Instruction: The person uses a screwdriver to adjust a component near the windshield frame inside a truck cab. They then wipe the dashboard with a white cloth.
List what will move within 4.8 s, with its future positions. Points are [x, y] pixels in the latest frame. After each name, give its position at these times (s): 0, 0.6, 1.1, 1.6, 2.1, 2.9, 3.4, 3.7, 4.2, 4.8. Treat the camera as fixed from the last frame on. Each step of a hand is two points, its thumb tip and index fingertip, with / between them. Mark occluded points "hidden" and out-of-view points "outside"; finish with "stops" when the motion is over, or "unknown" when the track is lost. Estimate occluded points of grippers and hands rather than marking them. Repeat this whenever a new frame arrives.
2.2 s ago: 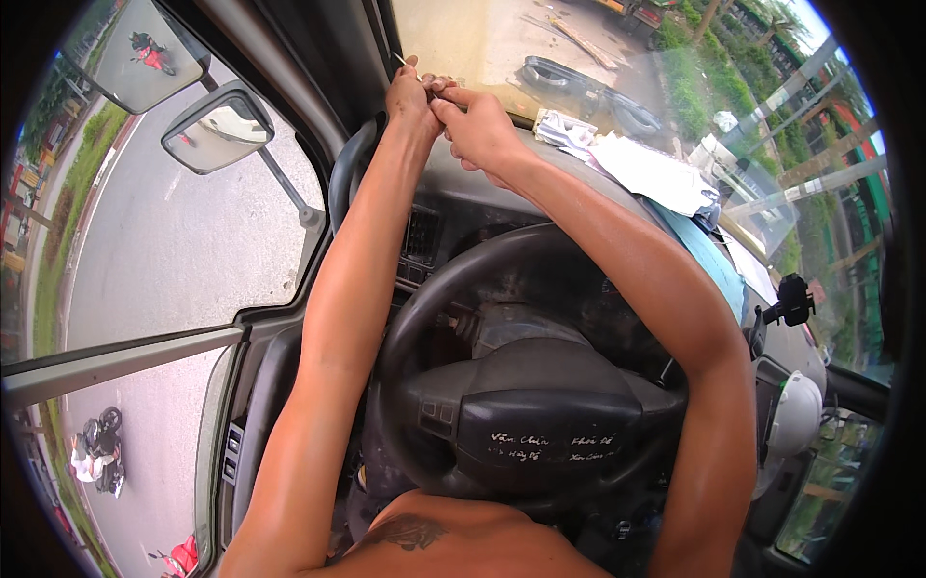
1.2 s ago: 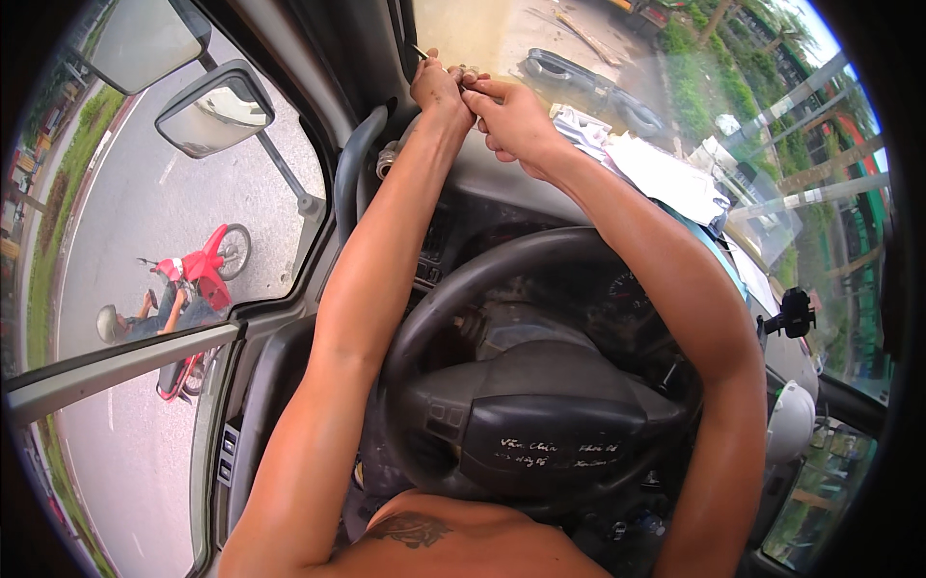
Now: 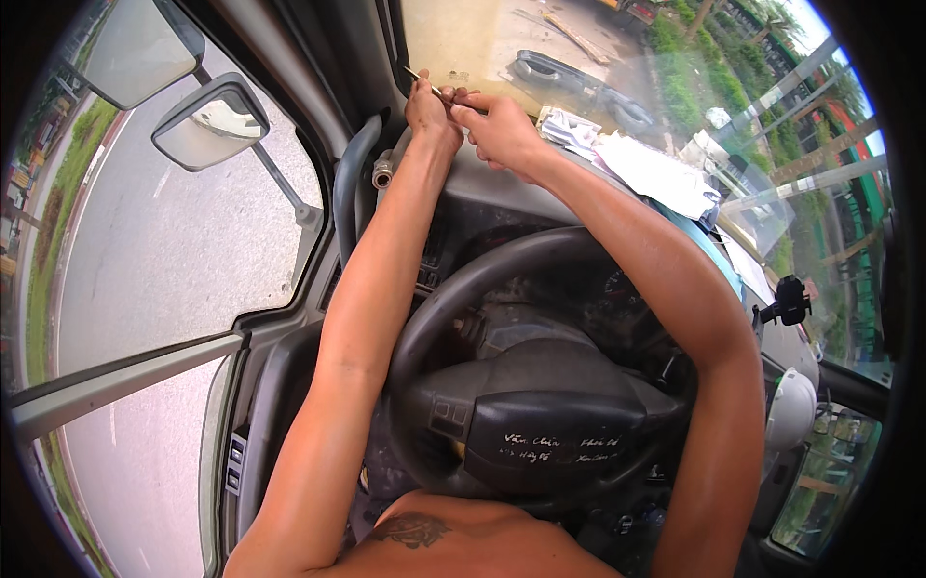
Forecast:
metal-shaft screwdriver: [440, 95] [446, 96] [419, 72] [416, 82] [417, 82] stops
left hand: [419, 80]/[428, 70] [427, 83]/[448, 76] [427, 78]/[463, 74] [421, 87]/[460, 79] [429, 84]/[460, 83] [424, 89]/[460, 86] [426, 87]/[458, 87] [429, 88]/[460, 86] [433, 92]/[460, 88] [440, 84]/[460, 82]

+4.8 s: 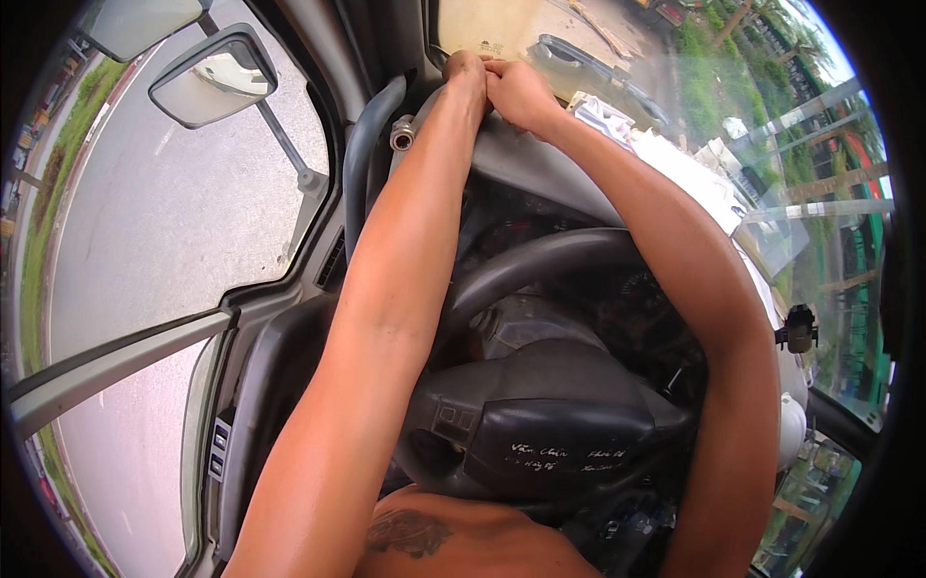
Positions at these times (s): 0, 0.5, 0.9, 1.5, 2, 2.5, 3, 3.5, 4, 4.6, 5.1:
left hand: [464, 53]/[486, 53] [474, 61]/[495, 60] [466, 58]/[488, 61] [487, 57]/[510, 69] [492, 59]/[507, 68] [490, 61]/[502, 68] [495, 61]/[497, 67] [497, 65]/[503, 71] stops
right hand: [483, 74]/[473, 72] [495, 81]/[477, 77] [485, 81]/[478, 80] [489, 83]/[482, 86] [485, 85]/[489, 85] [484, 84]/[487, 85] [491, 83]/[488, 85] [490, 86]/[491, 86] [487, 85]/[490, 87] [498, 92]/[497, 90] [496, 91]/[495, 90]

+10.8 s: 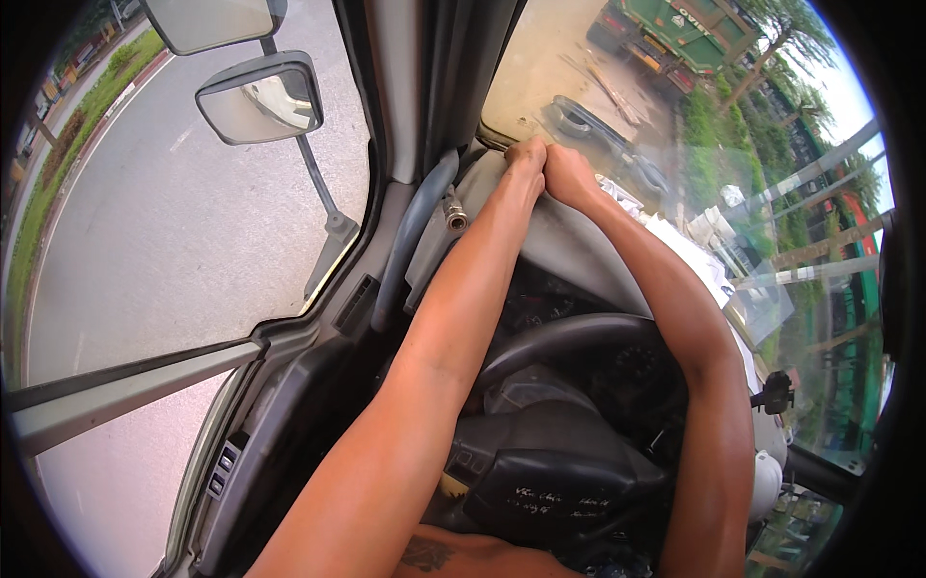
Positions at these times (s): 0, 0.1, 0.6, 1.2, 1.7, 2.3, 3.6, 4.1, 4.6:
left hand: [538, 143]/[535, 145] [537, 138]/[535, 139] [541, 138]/[538, 141] [532, 130]/[532, 131] [548, 144]/[553, 146] [543, 139]/[547, 140] [547, 137]/[554, 141] [564, 151]/[570, 152] [550, 139]/[560, 142]
right hand: [544, 168]/[545, 166] [541, 166]/[542, 163] [541, 166]/[544, 163] [533, 155]/[534, 154] [547, 163]/[549, 166] [544, 160]/[547, 159] [547, 158]/[550, 157] [560, 168]/[565, 169] [549, 162]/[554, 161]

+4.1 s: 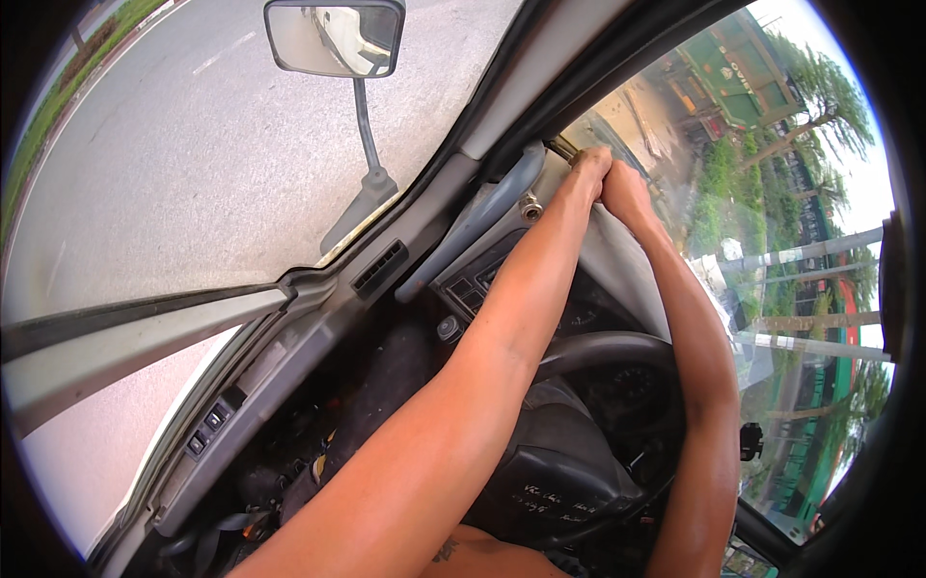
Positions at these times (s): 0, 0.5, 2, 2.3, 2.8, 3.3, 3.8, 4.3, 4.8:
left hand: [604, 161]/[609, 164] [597, 147]/[604, 152] [605, 161]/[613, 167] [600, 157]/[573, 161] [596, 156]/[575, 163] [593, 159]/[597, 163] [595, 154]/[601, 158] [599, 160]/[610, 167] [606, 151]/[614, 157]

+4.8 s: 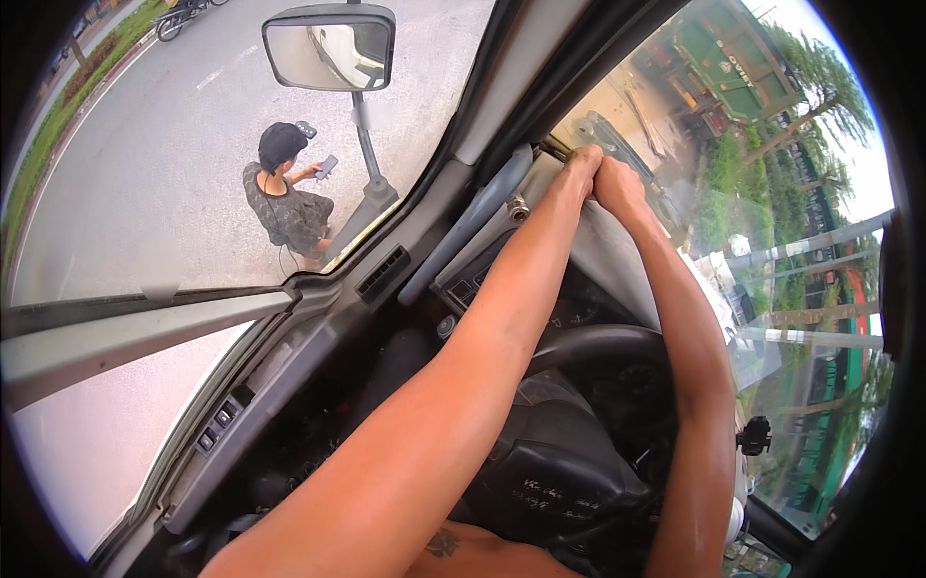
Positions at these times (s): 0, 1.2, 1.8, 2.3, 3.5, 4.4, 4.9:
metal-shaft screwdriver: hidden [668, 286] [667, 293] [667, 304] hidden hidden [685, 318]
left hand: [603, 156]/[611, 161] [429, 471]/[481, 441] [169, 276]/[178, 272] [219, 258]/[212, 279] [264, 293]/[259, 289] [262, 292]/[258, 287] [250, 300]/[238, 306]
right hand: [597, 178]/[600, 179] [683, 309]/[683, 296] [683, 307]/[678, 303] [687, 312]/[677, 313] [706, 295]/[694, 296] [709, 306]/[698, 303] [703, 314]/[689, 313]

